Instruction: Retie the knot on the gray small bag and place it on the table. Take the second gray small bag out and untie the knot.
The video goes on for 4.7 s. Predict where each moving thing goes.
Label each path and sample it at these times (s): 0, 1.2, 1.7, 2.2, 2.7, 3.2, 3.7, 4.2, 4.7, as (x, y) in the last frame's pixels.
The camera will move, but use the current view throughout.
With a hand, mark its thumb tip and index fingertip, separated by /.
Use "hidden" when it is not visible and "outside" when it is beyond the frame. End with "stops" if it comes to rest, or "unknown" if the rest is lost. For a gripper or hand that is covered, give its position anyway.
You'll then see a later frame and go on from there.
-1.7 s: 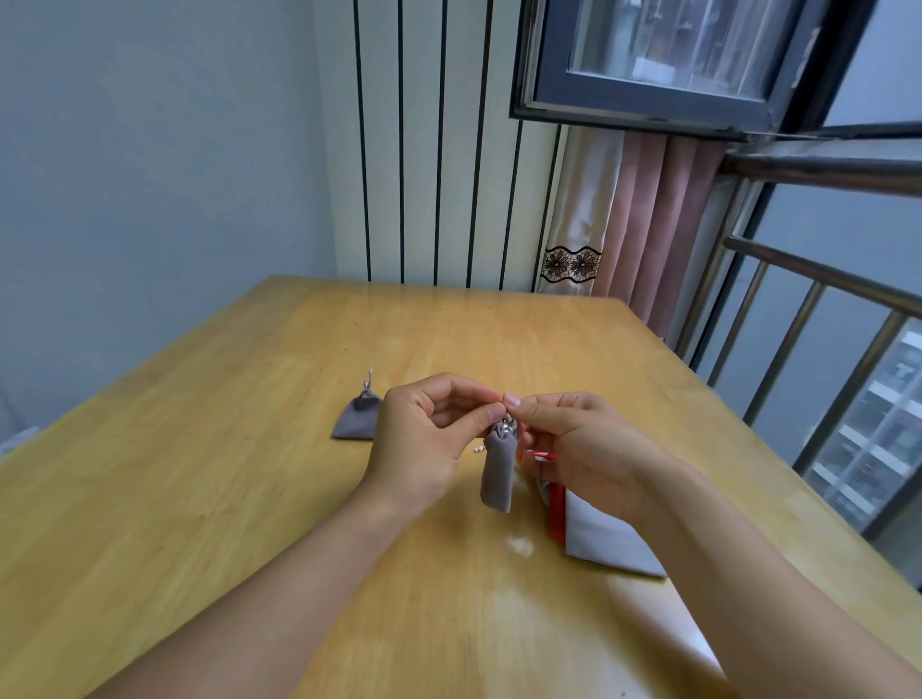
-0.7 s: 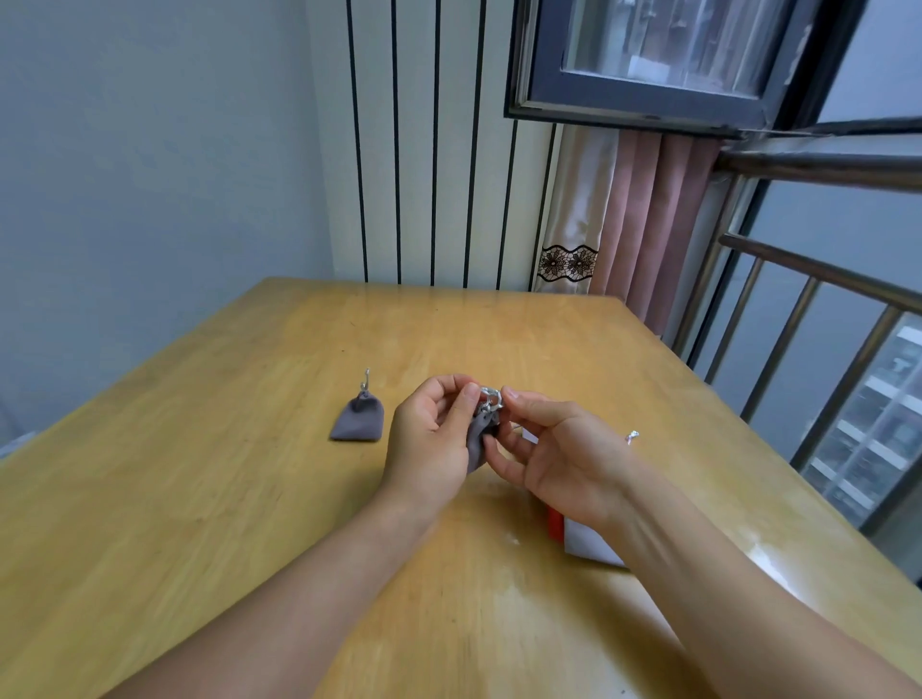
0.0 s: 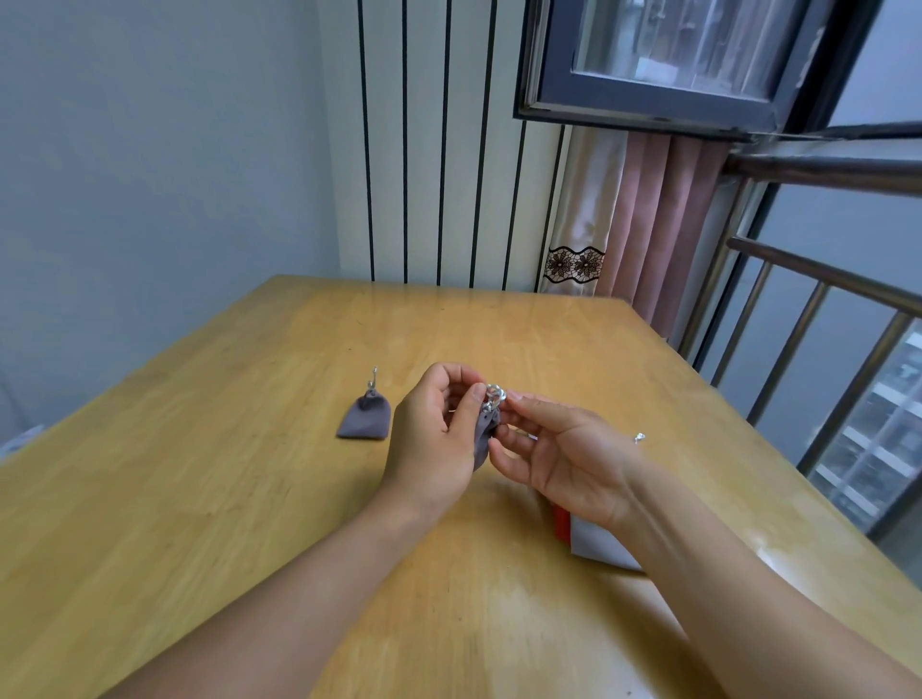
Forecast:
small gray drawstring pouch: (484, 432) (384, 385) (347, 404) stops
small gray drawstring pouch: hidden hidden (490, 457) (493, 455) (506, 469) (502, 431) (498, 413) (488, 411) (473, 459)
stack of gray and red pouches: (594, 538) (602, 509) (591, 506) (603, 511) (602, 530) stops
left hand: (476, 383)/(485, 382) (375, 394)/(389, 398) (495, 393)/(502, 390) (479, 450)/(470, 411) (496, 432)/(489, 382) (460, 393)/(469, 420) (425, 348)/(426, 383) (452, 344)/(462, 370) (476, 378)/(487, 378)
right hand: (500, 401)/(489, 402) (540, 421)/(539, 387) (519, 432)/(528, 414) (564, 433)/(543, 420) (490, 422)/(492, 428) (529, 374)/(538, 420) (546, 364)/(526, 379) (536, 357)/(537, 395) (497, 399)/(486, 383)

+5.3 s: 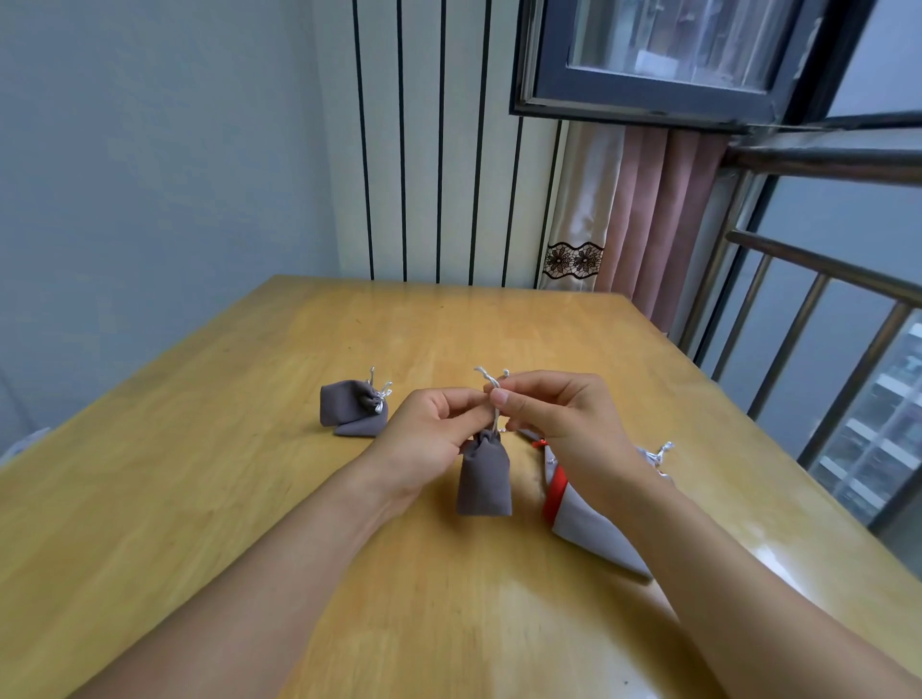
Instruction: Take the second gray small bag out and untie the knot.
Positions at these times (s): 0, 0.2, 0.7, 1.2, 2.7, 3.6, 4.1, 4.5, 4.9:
small gray drawstring pouch: (484, 477) (501, 471) (508, 462) (493, 470) (499, 477) (518, 406) (491, 453) (496, 453) (481, 456)
left hand: (494, 401)/(513, 412) (504, 414)/(524, 407) (490, 397)/(497, 427) (494, 405)/(493, 406) (480, 410)/(495, 402) (474, 339)/(501, 363) (500, 378)/(514, 407) (487, 380)/(505, 399) (490, 388)/(504, 408)
right hand: (497, 398)/(494, 396) (500, 396)/(500, 394) (508, 399)/(505, 389) (487, 434)/(506, 416) (479, 440)/(482, 425) (556, 341)/(536, 352) (520, 367)/(541, 400) (501, 387)/(523, 440) (505, 403)/(511, 433)

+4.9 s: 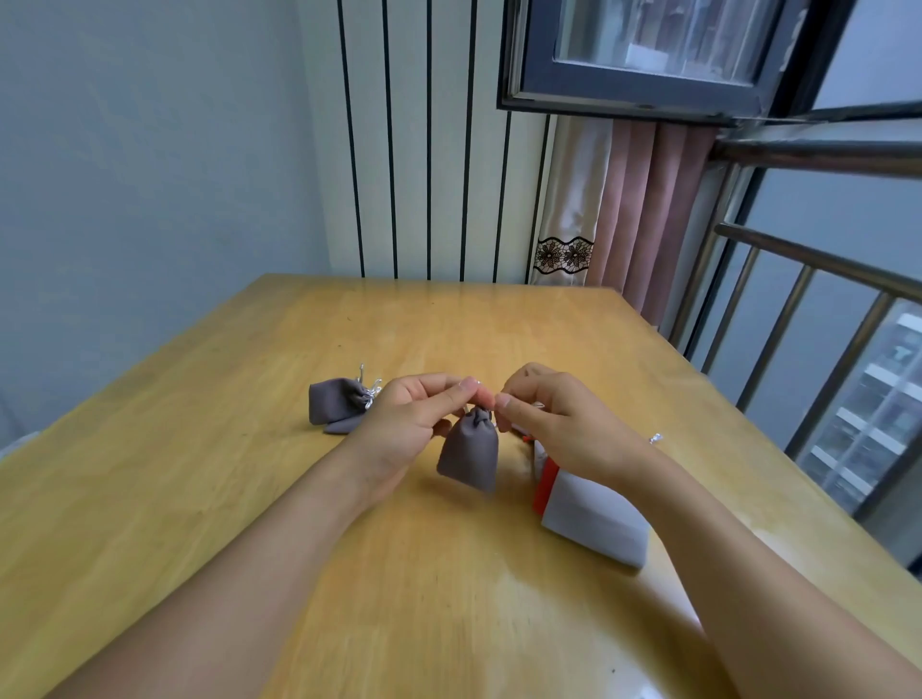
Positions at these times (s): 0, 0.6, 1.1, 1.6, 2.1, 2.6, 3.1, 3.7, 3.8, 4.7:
small gray drawstring pouch: (470, 451) (464, 474) (465, 477) (478, 466) (479, 467) (487, 475) (508, 464) (496, 457) (484, 453) (488, 457)
left hand: (478, 383)/(493, 403) (482, 420)/(497, 432) (490, 426)/(502, 429) (483, 411)/(489, 409) (477, 412)/(481, 406) (493, 427)/(482, 395) (496, 416)/(487, 378) (486, 396)/(490, 395) (482, 396)/(487, 393) (485, 403)/(481, 390)
right hand: (494, 398)/(499, 428) (488, 425)/(491, 421) (495, 423)/(505, 432) (488, 406)/(491, 412) (485, 402)/(490, 405) (486, 422)/(474, 423) (502, 408)/(490, 408) (495, 405)/(491, 404) (492, 406)/(487, 406) (496, 388)/(479, 394)

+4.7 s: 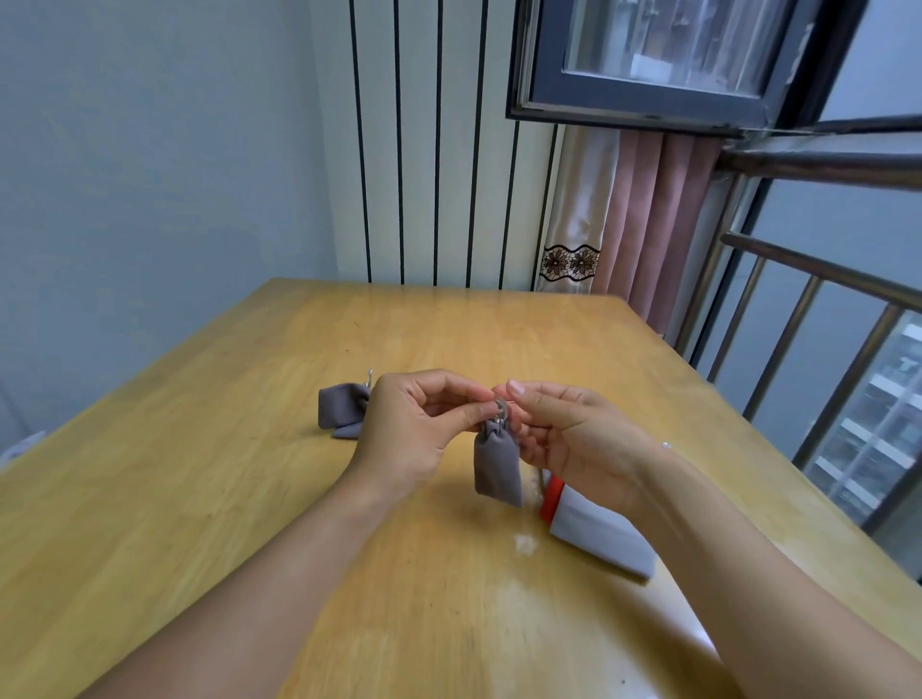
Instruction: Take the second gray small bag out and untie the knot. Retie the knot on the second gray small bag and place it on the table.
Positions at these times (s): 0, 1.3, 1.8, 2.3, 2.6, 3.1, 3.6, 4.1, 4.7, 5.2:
small gray drawstring pouch: (497, 464) (492, 450) (501, 444) (494, 433) (503, 444) (482, 426) (389, 416) (372, 432) stops
small gray drawstring pouch: hidden hidden hidden hidden hidden hidden hidden (492, 421) (462, 426) (477, 419)
left hand: (495, 410)/(491, 397) (484, 393)/(485, 396) (467, 385)/(469, 375) (470, 375)/(487, 404) (478, 387)/(471, 423) (497, 407)/(485, 399) (407, 422)/(386, 396) (521, 445)/(497, 397) (488, 421)/(483, 388) (421, 357)/(466, 379)
right hand: (506, 395)/(488, 400) (509, 403)/(502, 394) (508, 403)/(501, 389) (515, 395)/(506, 380) (508, 402)/(500, 387) (518, 384)/(507, 383) (540, 395)/(544, 376) (508, 432)/(505, 391) (497, 403)/(498, 387) (522, 380)/(519, 407)

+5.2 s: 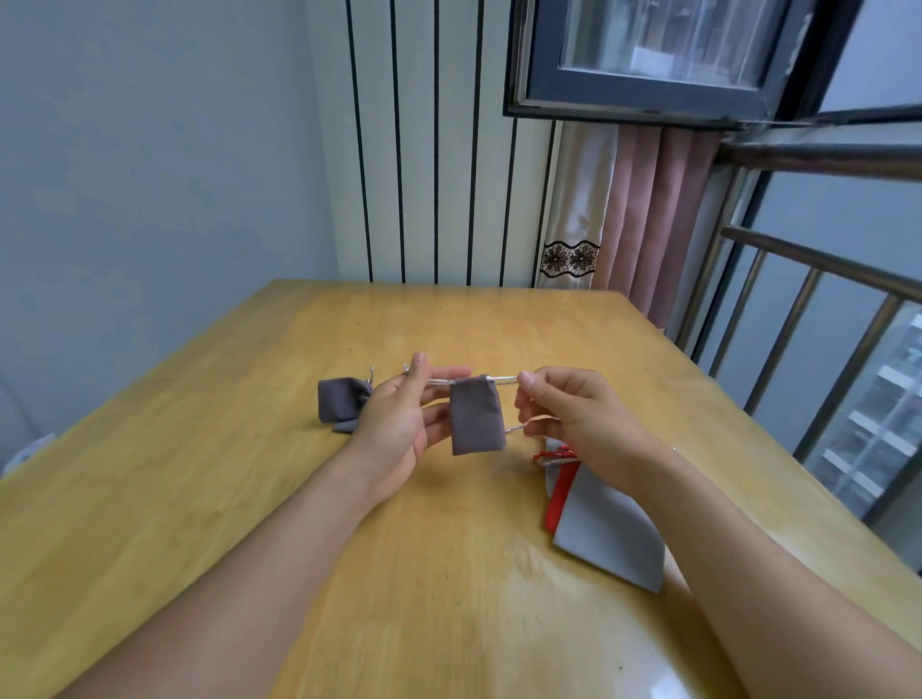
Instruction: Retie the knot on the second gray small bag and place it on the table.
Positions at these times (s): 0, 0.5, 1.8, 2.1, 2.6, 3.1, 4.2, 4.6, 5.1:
small gray drawstring pouch: (477, 415) (482, 395) (508, 469) (509, 472) (525, 473) (506, 459) (496, 451) (472, 447) (512, 399)
left hand: (420, 355)/(466, 376) (415, 339)/(425, 380) (498, 402)/(505, 424) (504, 403)/(520, 430) (500, 406)/(516, 425) (488, 391)/(502, 397) (485, 405)/(491, 395) (480, 389)/(486, 371) (458, 352)/(470, 389)
right hand: (520, 376)/(518, 403) (530, 360)/(543, 388) (496, 396)/(484, 396) (502, 394)/(492, 395) (503, 393)/(505, 376) (492, 401)/(501, 400) (482, 423)/(487, 395) (488, 399)/(477, 409) (551, 349)/(560, 365)

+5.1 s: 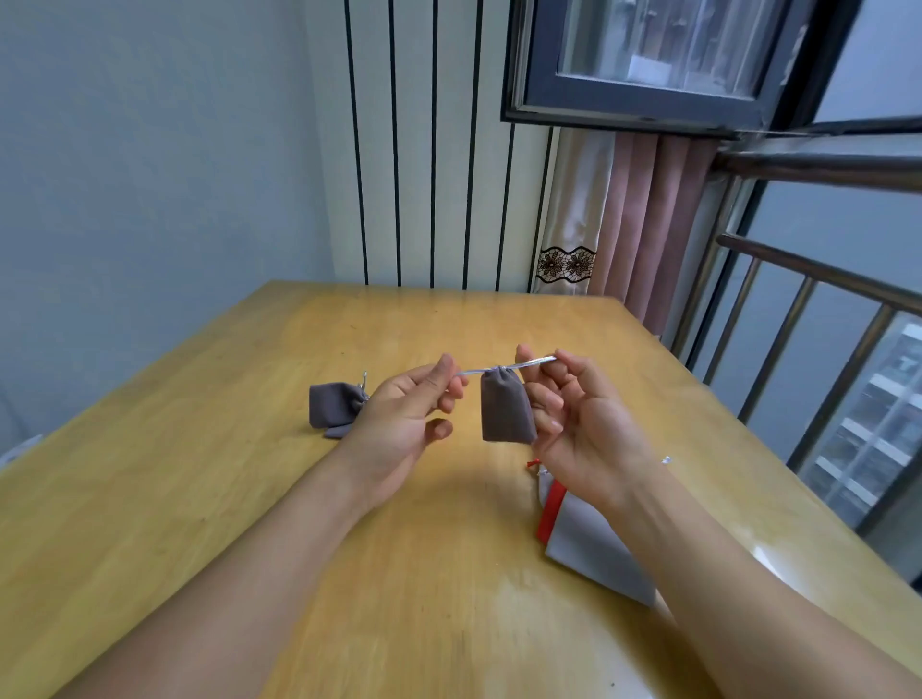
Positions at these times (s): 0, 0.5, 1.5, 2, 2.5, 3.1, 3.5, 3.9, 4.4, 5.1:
small gray drawstring pouch: (506, 406) (489, 441) (472, 480) (454, 446) (463, 452) (475, 448) (455, 450) (475, 467) (446, 463) (449, 452)
left hand: (452, 358)/(464, 395) (459, 363)/(462, 394) (457, 440)/(457, 451) (473, 399)/(479, 429) (457, 403)/(478, 425) (460, 400)/(459, 443) (470, 394)/(481, 430) (474, 403)/(494, 435) (484, 412)/(490, 435) (474, 406)/(493, 411)
right hand: (546, 356)/(555, 372) (520, 372)/(540, 390) (471, 449)/(503, 452) (478, 428)/(492, 451) (484, 422)/(487, 430) (488, 420)/(492, 427) (486, 424)/(485, 434) (498, 397)/(482, 409) (491, 414)/(492, 431) (493, 401)/(496, 411)

